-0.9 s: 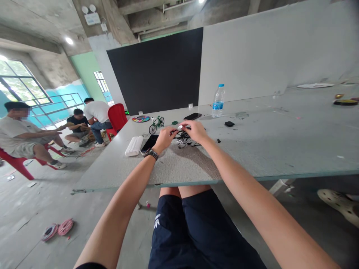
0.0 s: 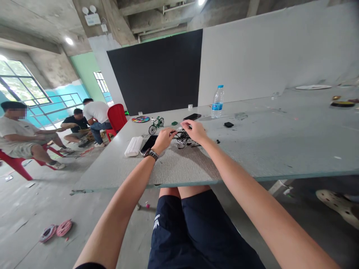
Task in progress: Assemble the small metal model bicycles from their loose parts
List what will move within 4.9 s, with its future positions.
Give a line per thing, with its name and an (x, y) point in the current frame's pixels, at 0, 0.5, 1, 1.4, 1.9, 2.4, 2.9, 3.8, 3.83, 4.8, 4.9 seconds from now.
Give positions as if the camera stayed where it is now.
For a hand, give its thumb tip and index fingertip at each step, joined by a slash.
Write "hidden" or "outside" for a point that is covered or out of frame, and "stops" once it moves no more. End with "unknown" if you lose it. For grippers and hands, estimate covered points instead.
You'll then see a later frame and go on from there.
left hand: (177, 132)/(178, 133) (176, 131)/(178, 131) (176, 130)/(177, 126) (178, 132)/(170, 125) (175, 130)/(171, 128) (176, 132)/(170, 127) (177, 131)/(176, 133) stops
right hand: (182, 125)/(180, 126) (179, 129)/(180, 130) (179, 124)/(180, 129) (179, 125)/(181, 127) (180, 130)/(180, 127) (179, 129)/(181, 125) (178, 129)/(179, 128) (174, 136)/(179, 139) stops

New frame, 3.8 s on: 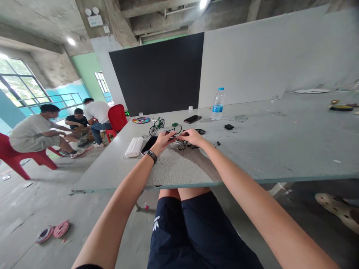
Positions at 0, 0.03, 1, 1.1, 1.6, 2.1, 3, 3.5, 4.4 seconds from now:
right hand: (175, 138)/(180, 141) (175, 138)/(180, 141) (176, 137)/(182, 141) (177, 136)/(182, 141) (178, 135)/(182, 139) (177, 135)/(181, 138) (182, 131)/(184, 130) (181, 141)/(182, 141) (181, 133)/(180, 131)

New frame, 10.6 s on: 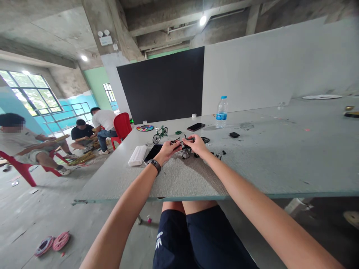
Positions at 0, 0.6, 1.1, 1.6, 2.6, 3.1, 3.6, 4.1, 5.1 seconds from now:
right hand: (182, 139)/(188, 139) (183, 139)/(186, 142) (183, 140)/(187, 142) (189, 133)/(187, 137) (190, 139)/(186, 140) (190, 138)/(188, 138) (192, 140)/(188, 138) (191, 147)/(187, 147) (194, 141)/(191, 142)

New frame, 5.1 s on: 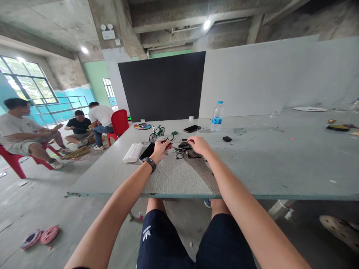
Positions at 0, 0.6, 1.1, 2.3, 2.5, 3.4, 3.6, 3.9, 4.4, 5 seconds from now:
dark model bicycle frame with mudguard: (167, 140) (169, 140) (172, 143) (174, 149) (174, 149) (174, 149) (174, 149) (172, 148) (169, 143) (172, 144)
left hand: (172, 140)/(170, 142) (175, 141)/(172, 143) (175, 142)/(174, 145) (177, 144)/(175, 147) (176, 145)/(175, 147) (179, 147)/(180, 149) (179, 146)/(180, 148) (175, 143)/(175, 146) (171, 140)/(171, 143) (173, 142)/(174, 146)
right hand: (189, 141)/(186, 143) (196, 159)/(201, 160) (194, 153)/(197, 151) (183, 146)/(185, 147) (183, 147)/(185, 147) (182, 147)/(183, 146) (182, 147)/(183, 147) (182, 146)/(183, 146) (179, 152)/(178, 152) (182, 150)/(182, 149)

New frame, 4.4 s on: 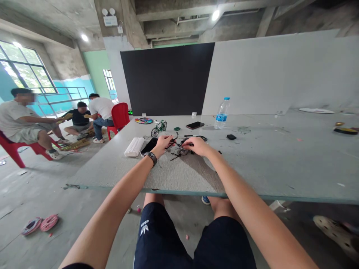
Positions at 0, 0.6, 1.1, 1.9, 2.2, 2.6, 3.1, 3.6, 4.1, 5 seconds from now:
dark model bicycle frame with mudguard: (172, 139) (175, 140) stops
left hand: (174, 136)/(174, 139) (176, 138)/(177, 142) (182, 139)/(183, 142) (183, 139)/(183, 142) (183, 140)/(182, 142) (182, 141)/(181, 143) (179, 139)/(180, 141) (176, 136)/(174, 140) (178, 139)/(177, 143) (178, 139)/(177, 143)
right hand: (183, 148)/(181, 148) (185, 146)/(186, 146) (183, 141)/(184, 141) (185, 142)/(185, 143) (184, 142)/(184, 143) (186, 143)/(183, 145) (183, 142)/(180, 142) (180, 142)/(176, 139) stops

